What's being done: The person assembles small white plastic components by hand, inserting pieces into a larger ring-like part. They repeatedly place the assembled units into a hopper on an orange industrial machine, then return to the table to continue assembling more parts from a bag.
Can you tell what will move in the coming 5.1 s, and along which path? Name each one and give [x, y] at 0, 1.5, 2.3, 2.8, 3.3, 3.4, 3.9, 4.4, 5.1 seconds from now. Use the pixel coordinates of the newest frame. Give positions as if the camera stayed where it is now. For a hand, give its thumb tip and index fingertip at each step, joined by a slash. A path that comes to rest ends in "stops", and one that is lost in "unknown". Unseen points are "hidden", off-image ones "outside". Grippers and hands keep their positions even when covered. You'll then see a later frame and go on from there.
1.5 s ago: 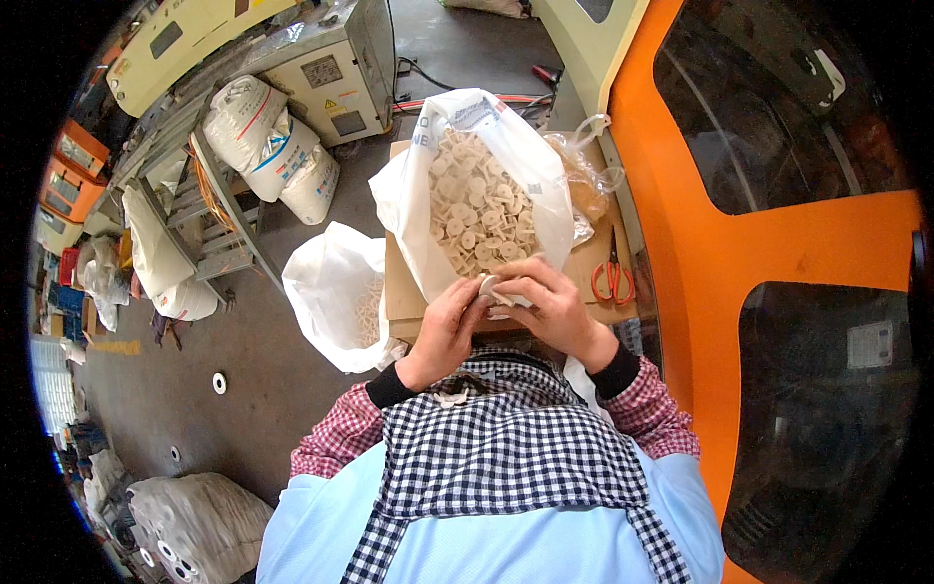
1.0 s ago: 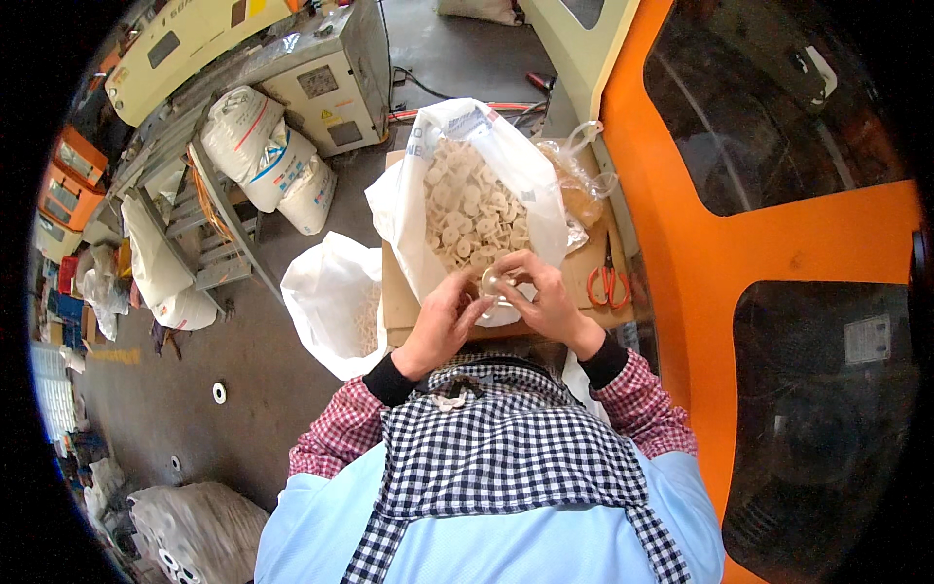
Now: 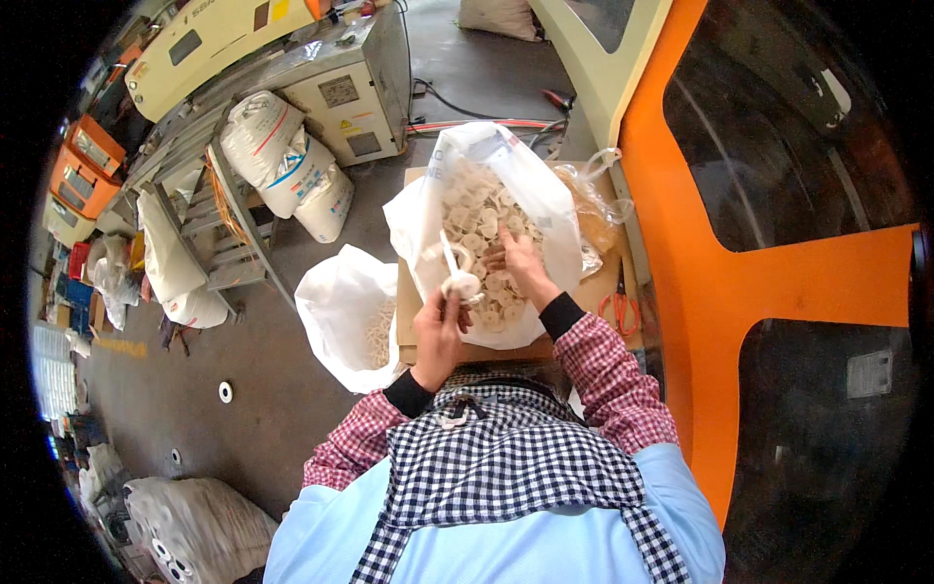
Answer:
white plastic runner with discs: [454, 270] [407, 335] hidden hidden hidden hidden hidden hidden hidden
orange sliding machine door with windows and handle: [784, 286] [784, 286] [784, 286] [784, 286] [847, 408] [853, 340] [788, 186] [724, 153] [763, 207]
left hand: [455, 298]/[464, 301] [382, 336]/[378, 321] [539, 357]/[557, 339] outside outside outside [731, 452]/[746, 430] [736, 351]/[739, 310] [729, 450]/[727, 462]
right hand: [491, 244]/[486, 245] [522, 245]/[520, 265] [557, 355]/[559, 347] [623, 451]/[630, 444] [636, 470]/[646, 463] [639, 475]/[649, 466] [689, 486]/[692, 483] [708, 472]/[715, 462] [729, 479]/[734, 473]

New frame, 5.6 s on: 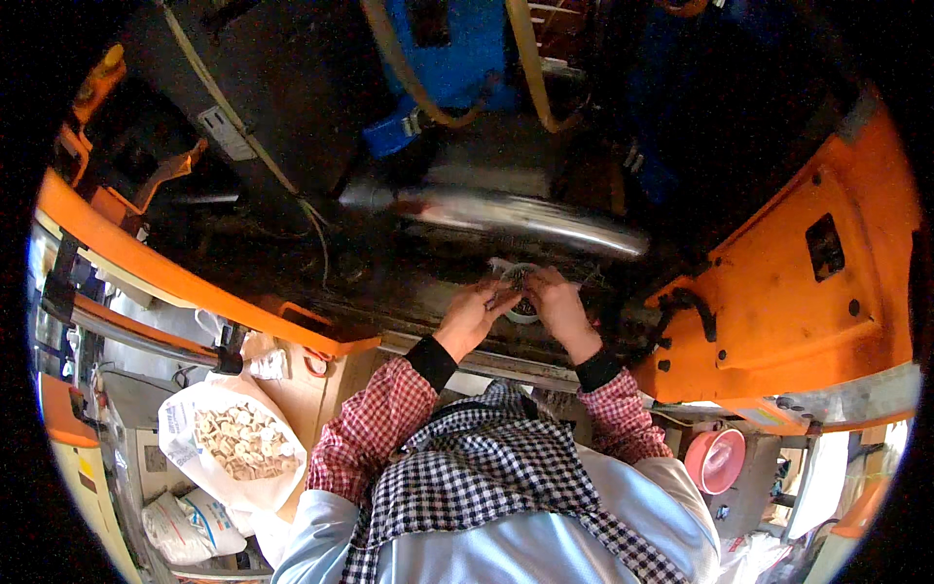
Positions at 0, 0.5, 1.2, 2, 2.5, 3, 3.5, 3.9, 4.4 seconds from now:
white plastic runner with discs: hidden [471, 17] [465, 25] [267, 463] hidden hidden hidden hidden hidden
small metal inserts: [511, 293] [475, 300] hidden hidden [341, 420] [406, 322] [399, 315] [393, 309] [386, 301]
left hand: [494, 286]/[501, 284] [464, 295]/[470, 300] [381, 386]/[395, 398] [358, 433]/[376, 443] [342, 418]/[357, 426] [399, 302]/[421, 302] [394, 329]/[411, 318] [394, 323]/[409, 319] [379, 279]/[399, 285]
right hand: [533, 291]/[529, 280] [478, 297]/[479, 281] [499, 8]/[499, 13] [299, 431]/[299, 419] [345, 423]/[340, 409] [434, 231]/[433, 226] [468, 48]/[475, 51] [460, 56]/[463, 51] [402, 164]/[402, 158]

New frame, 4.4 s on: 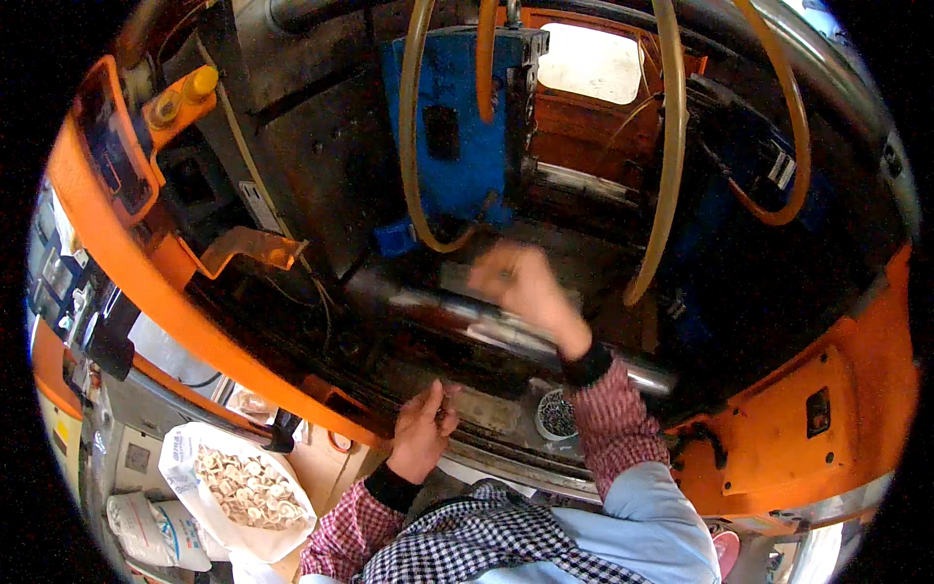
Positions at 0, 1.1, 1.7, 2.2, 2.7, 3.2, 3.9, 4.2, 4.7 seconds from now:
small metal inserts: [441, 406] hidden hidden [456, 389] [443, 389] [450, 397] [460, 409] [463, 413] [461, 401]
left hand: [439, 385]/[454, 393] [449, 412]/[469, 412] [457, 405]/[468, 405] [450, 369]/[467, 387] [443, 370]/[461, 371] [449, 409]/[463, 399] [446, 399]/[466, 410] [461, 392]/[474, 395] [444, 377]/[470, 387]
right hand: [480, 282]/[480, 275] [540, 142]/[543, 143] [543, 155]/[547, 139] [466, 382]/[467, 367] [490, 297]/[490, 288] [548, 118]/[550, 114] [543, 146]/[541, 126] [474, 349]/[473, 336] [466, 389]/[465, 377]

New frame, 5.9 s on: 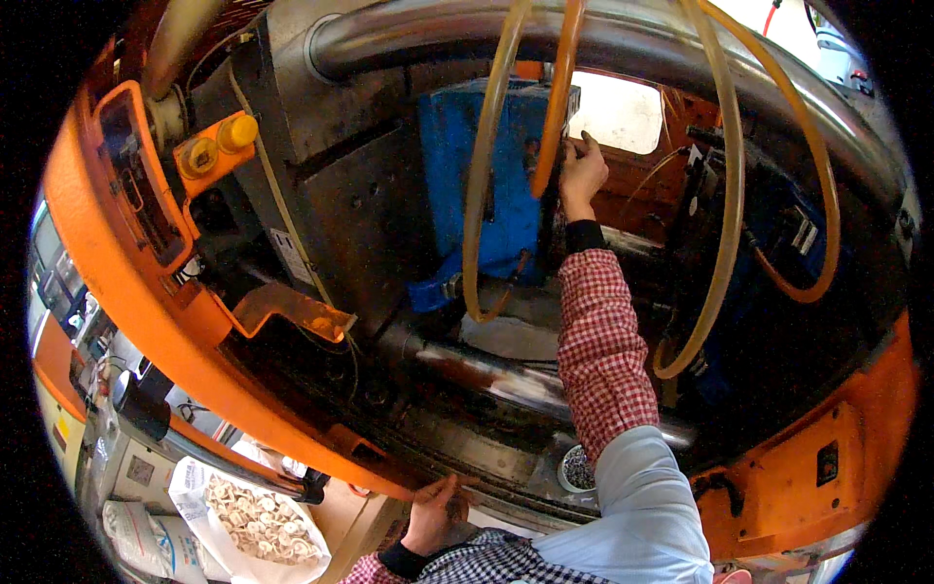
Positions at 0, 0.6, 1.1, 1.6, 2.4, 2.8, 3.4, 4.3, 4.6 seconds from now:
white plastic disc with stem: hidden hidden [686, 153] [691, 155] [697, 158] [693, 161] [691, 159] [484, 510] [360, 575]
left hand: [448, 476]/[472, 479] [479, 461]/[488, 460] [660, 244]/[653, 251] [684, 186]/[681, 196] [685, 182]/[678, 190] [684, 177]/[672, 201] [682, 183]/[665, 199] [486, 506]/[490, 477] [398, 566]/[388, 538]
right hand: [569, 144]/[584, 132] [582, 195]/[594, 156] [586, 515]/[567, 507] [608, 528]/[604, 519] [622, 537]/[620, 536] [623, 546]/[619, 541] [607, 547]/[602, 535] [514, 504]/[518, 478] [411, 550]/[401, 544]

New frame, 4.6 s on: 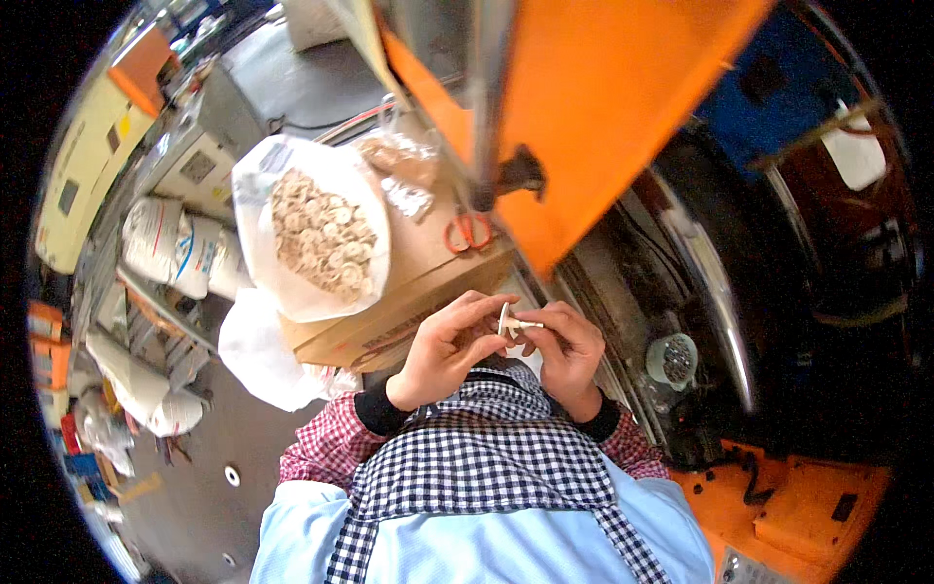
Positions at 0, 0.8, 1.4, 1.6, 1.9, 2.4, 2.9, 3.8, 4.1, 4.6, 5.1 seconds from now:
white plastic runner with discs: hidden hidden hidden [313, 253] [295, 256] [309, 270] [308, 260] [315, 276] [309, 296] [307, 265] [285, 262]
left hand: [504, 338]/[514, 299] [288, 240]/[291, 235] [319, 296]/[326, 290] [313, 291]/[315, 282] [297, 268]/[294, 260] [297, 268]/[293, 258] [302, 264]/[295, 247] [313, 267]/[313, 258] [318, 268]/[332, 279] [309, 276]/[308, 261] [259, 262]/[276, 258]
right hand: [525, 327]/[520, 314] [371, 297]/[373, 288] [324, 274]/[325, 253] [315, 264]/[314, 240] [305, 270]/[298, 235] [313, 260]/[309, 238] [305, 236]/[301, 230] [321, 229]/[319, 225] [328, 251]/[307, 229] [342, 237]/[350, 247] [332, 196]/[341, 209]

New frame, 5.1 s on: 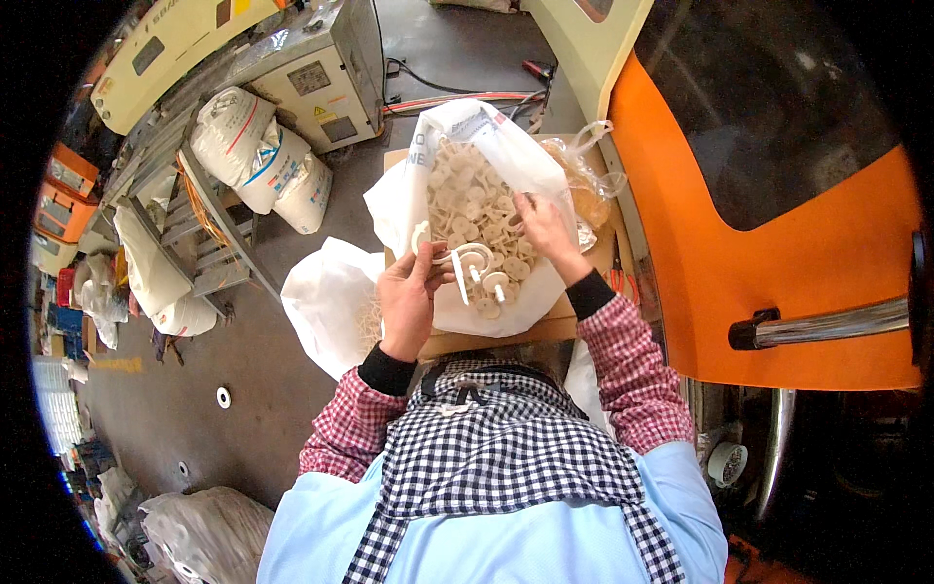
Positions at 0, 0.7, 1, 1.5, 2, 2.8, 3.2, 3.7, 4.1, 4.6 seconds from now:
white plastic runner with discs: [458, 263] [464, 265] [461, 266] [488, 277] [502, 281] hidden hidden hidden hidden hidden
left hand: [424, 249]/[443, 250] [424, 252]/[451, 250] [421, 253]/[450, 253] [453, 264]/[477, 262] [477, 276]/[486, 268] [566, 299]/[553, 285] [635, 435]/[643, 416] [646, 482]/[659, 471] [593, 497]/[607, 490] [609, 516]/[621, 507]
right hand: [519, 201]/[514, 215] [527, 315]/[523, 272] [532, 310]/[523, 271] [512, 296]/[518, 261] [522, 308]/[539, 266] [632, 451]/[632, 450] [631, 560]/[631, 562] [607, 563]/[601, 567] [522, 538]/[523, 540] outside

